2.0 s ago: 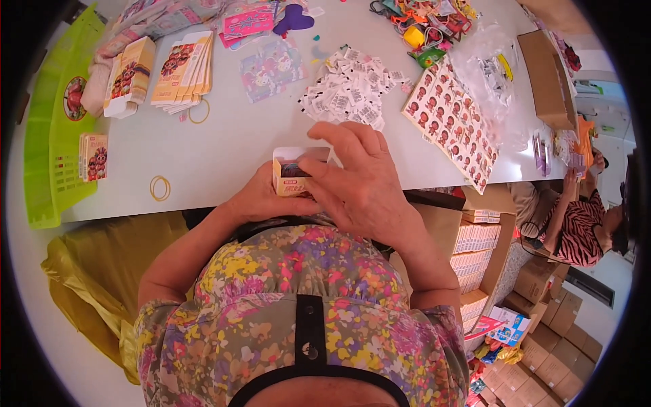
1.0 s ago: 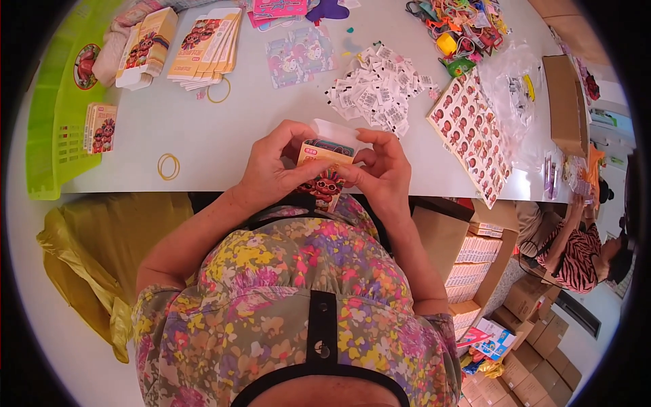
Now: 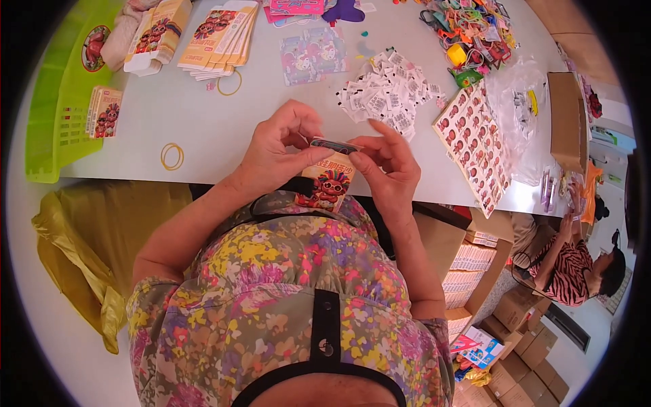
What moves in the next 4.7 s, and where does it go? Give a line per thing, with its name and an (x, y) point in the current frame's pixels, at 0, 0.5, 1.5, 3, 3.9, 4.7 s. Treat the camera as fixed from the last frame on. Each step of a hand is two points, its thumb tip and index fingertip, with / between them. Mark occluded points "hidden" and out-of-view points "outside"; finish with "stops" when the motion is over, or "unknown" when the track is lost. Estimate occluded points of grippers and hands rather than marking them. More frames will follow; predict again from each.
small yellow cartoon-printed box: (327, 177) (330, 184) (337, 183) (339, 160) (334, 182) (339, 185)
left hand: (325, 148)/(321, 141) (328, 155)/(324, 152) (322, 233)/(364, 182) (338, 207)/(356, 149) (330, 168)/(332, 149) (337, 161)/(339, 156)
right hand: (354, 155)/(356, 145) (356, 164)/(351, 156) (361, 167)/(362, 173) (362, 170)/(377, 148) (363, 170)/(362, 159) (365, 171)/(361, 165)

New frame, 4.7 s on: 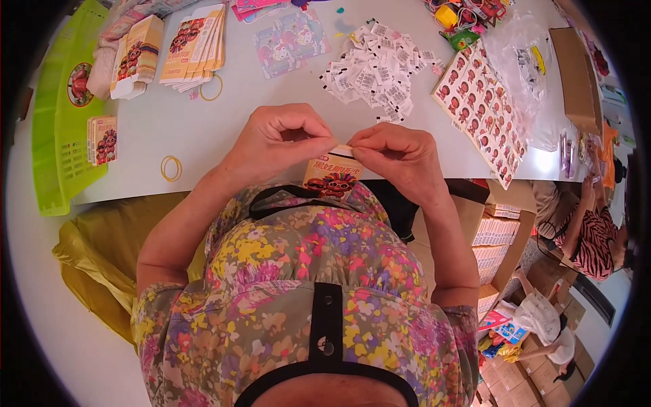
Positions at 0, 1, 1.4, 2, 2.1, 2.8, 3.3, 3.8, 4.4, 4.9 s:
small yellow cartoon-printed box: (332, 174) (117, 122) (113, 123) (107, 138) stops
small yellow cartoon-printed box: (184, 45) (184, 45) (184, 45) (184, 45) (184, 45) (199, 32) (192, 25) (205, 50) (243, 108) (269, 130)
left hand: (325, 149)/(328, 143) (111, 124)/(94, 111) (113, 134)/(99, 111) (124, 129)/(108, 110) (144, 114)/(133, 94) (209, 51)/(175, 24) (197, 38)/(171, 16) (202, 64)/(190, 58) (255, 144)/(293, 97) (269, 118)/(285, 111)
right hand: (359, 155)/(354, 149) (340, 154)/(330, 126) (344, 153)/(340, 133) (351, 154)/(350, 144) (353, 152)/(352, 143) (351, 146)/(351, 134) (350, 146)/(350, 135) (350, 124)/(346, 113) (274, 75)/(268, 65) (293, 99)/(287, 95)

